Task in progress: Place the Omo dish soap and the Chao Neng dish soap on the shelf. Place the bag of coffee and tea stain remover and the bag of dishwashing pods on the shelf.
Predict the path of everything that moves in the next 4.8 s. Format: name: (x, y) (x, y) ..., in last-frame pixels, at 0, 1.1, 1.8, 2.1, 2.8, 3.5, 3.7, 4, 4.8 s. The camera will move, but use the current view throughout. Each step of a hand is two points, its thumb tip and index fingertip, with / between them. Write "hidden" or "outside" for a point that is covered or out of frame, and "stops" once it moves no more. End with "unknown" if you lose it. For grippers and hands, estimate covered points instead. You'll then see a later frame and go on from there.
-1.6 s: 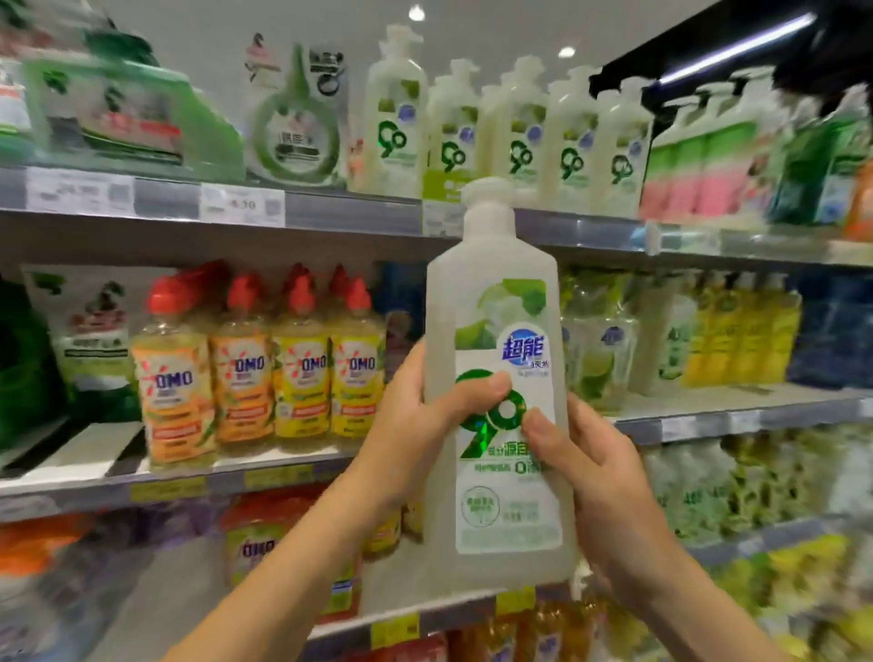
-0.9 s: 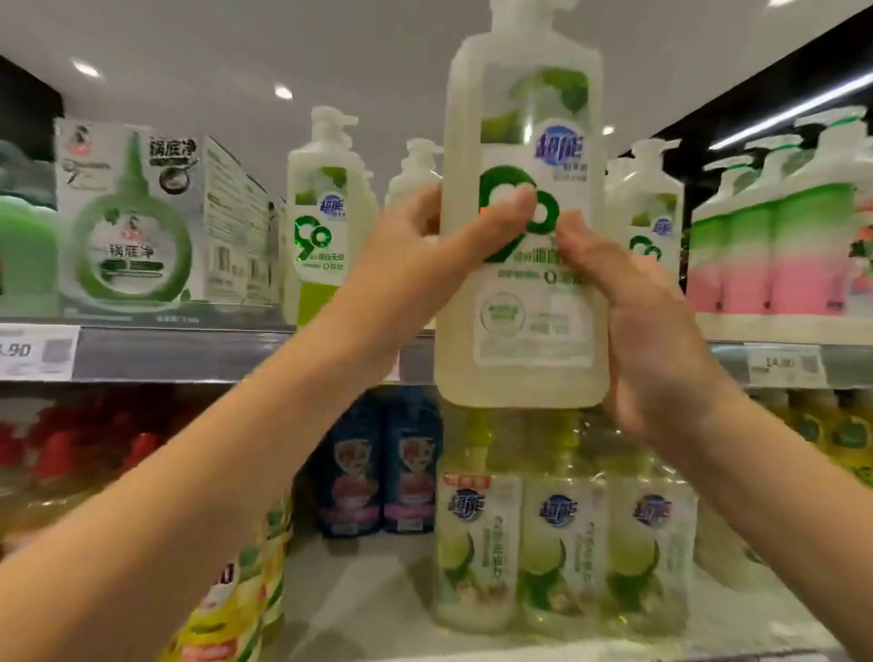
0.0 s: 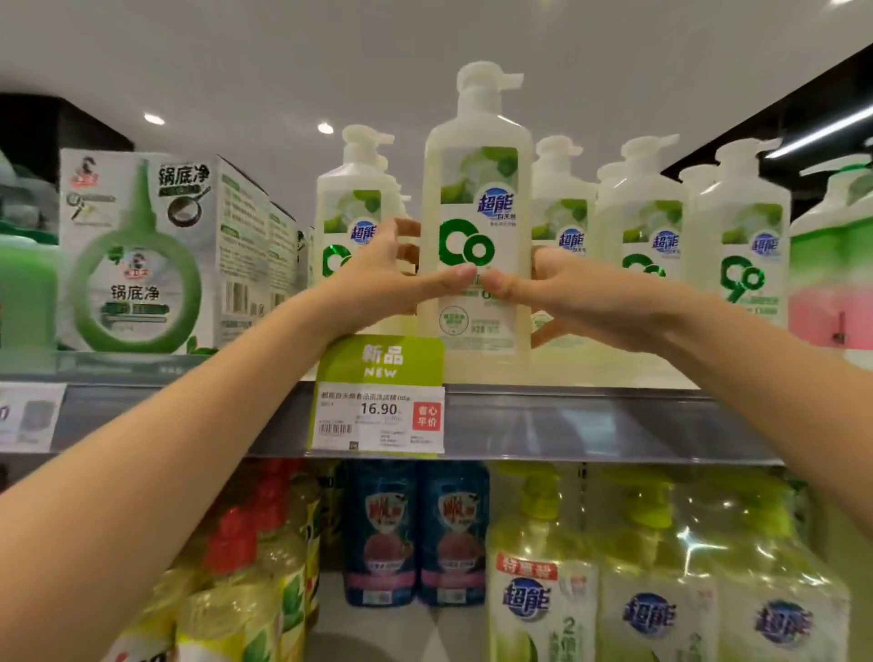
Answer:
white Chao Neng dish soap pump bottle: (477, 232) (460, 254) (460, 254) hidden hidden hidden hidden hidden hidden
left hand: (477, 266)/(436, 226) (436, 325)/(436, 325) (398, 256)/(398, 270) outside unknown
right hand: (474, 279)/(468, 279) (449, 332)/(437, 311) (460, 245)/(449, 245) outside unknown

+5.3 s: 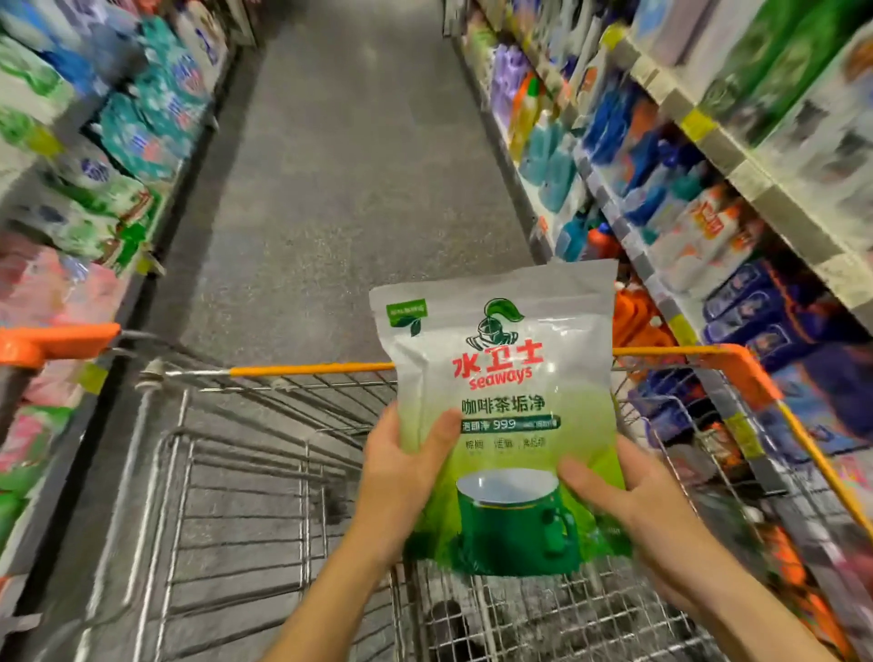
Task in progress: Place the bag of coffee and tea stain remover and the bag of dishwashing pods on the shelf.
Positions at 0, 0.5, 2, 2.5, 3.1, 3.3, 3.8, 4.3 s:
white and green coffee and tea stain remover bag: (505, 420) (813, 574) hidden hidden hidden hidden hidden hidden
left hand: (458, 421)/(451, 396) outside/(773, 538) unknown
right hand: (571, 490)/(545, 434) outside unknown

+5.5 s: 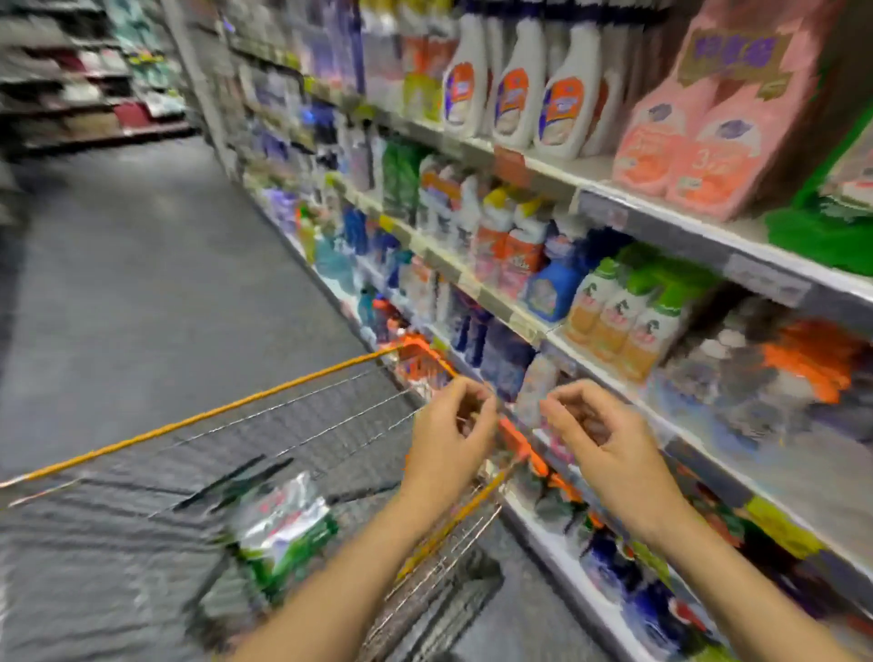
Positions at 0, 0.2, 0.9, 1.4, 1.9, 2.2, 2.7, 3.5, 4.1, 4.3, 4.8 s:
silver and green dishwashing pods bag: (282, 527) (282, 527) (282, 527) (284, 528) (272, 517) (245, 467) (199, 400) (735, 297) outside outside hidden
left hand: (496, 402)/(494, 409) (318, 453)/(313, 465) (231, 559)/(228, 563) (262, 551)/(253, 565) (240, 545)/(241, 551) (206, 503)/(186, 508) (168, 461)/(164, 460) (623, 352)/(614, 340) outside outside outside
right hand: (536, 402)/(537, 416) (361, 437)/(368, 445) (299, 513)/(309, 501) (313, 514)/(319, 514) (310, 496)/(305, 508) (290, 448)/(288, 466) (207, 445)/(245, 368) (810, 424)/(836, 293) outside outside unknown

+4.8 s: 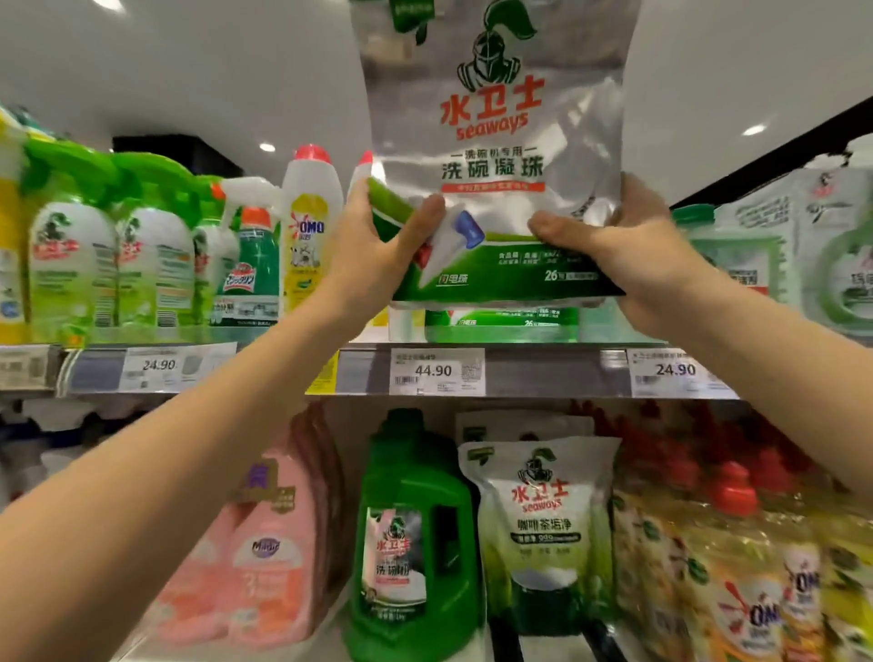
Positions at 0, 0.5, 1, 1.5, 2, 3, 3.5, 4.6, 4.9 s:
silver and green dishwashing pods bag: (494, 143) (491, 199) (509, 201) (504, 221) (503, 226) hidden hidden hidden hidden
left hand: (437, 200)/(414, 197) (451, 232)/(405, 239) (414, 244)/(410, 214) (404, 249)/(416, 209) (421, 248)/(421, 225) unknown
right hand: (527, 225)/(558, 183) (502, 294)/(608, 164) (481, 332)/(442, 246) (478, 331)/(438, 281) (474, 328)/(435, 281) unknown

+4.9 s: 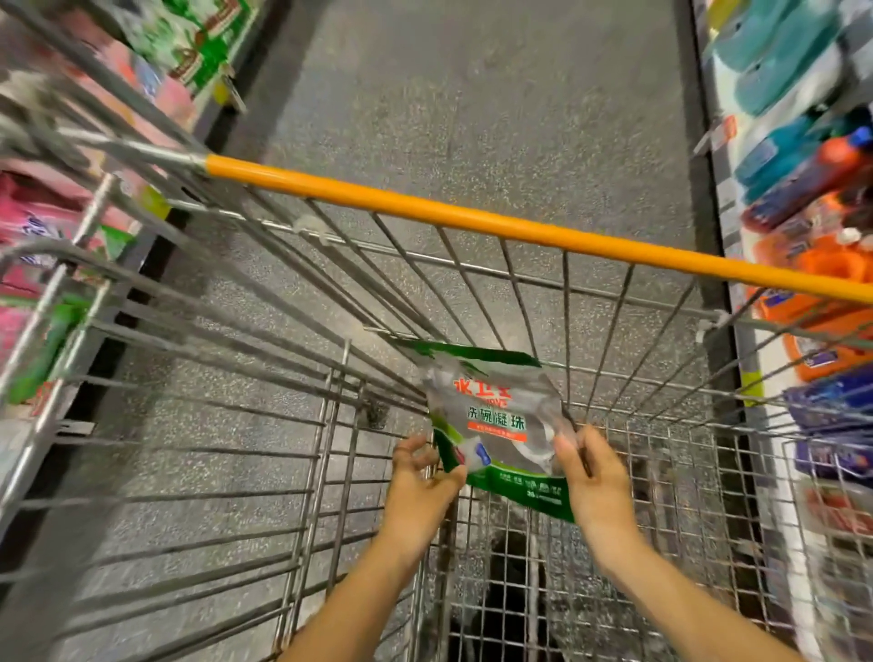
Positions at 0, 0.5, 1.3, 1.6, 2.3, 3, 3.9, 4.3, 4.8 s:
silver and green dishwashing pods bag: (496, 427) (581, 437) hidden hidden hidden hidden hidden hidden hidden
left hand: (463, 470)/(436, 440) (534, 488)/(486, 454) unknown
right hand: (559, 440)/(566, 465) (710, 470)/(718, 525) unknown

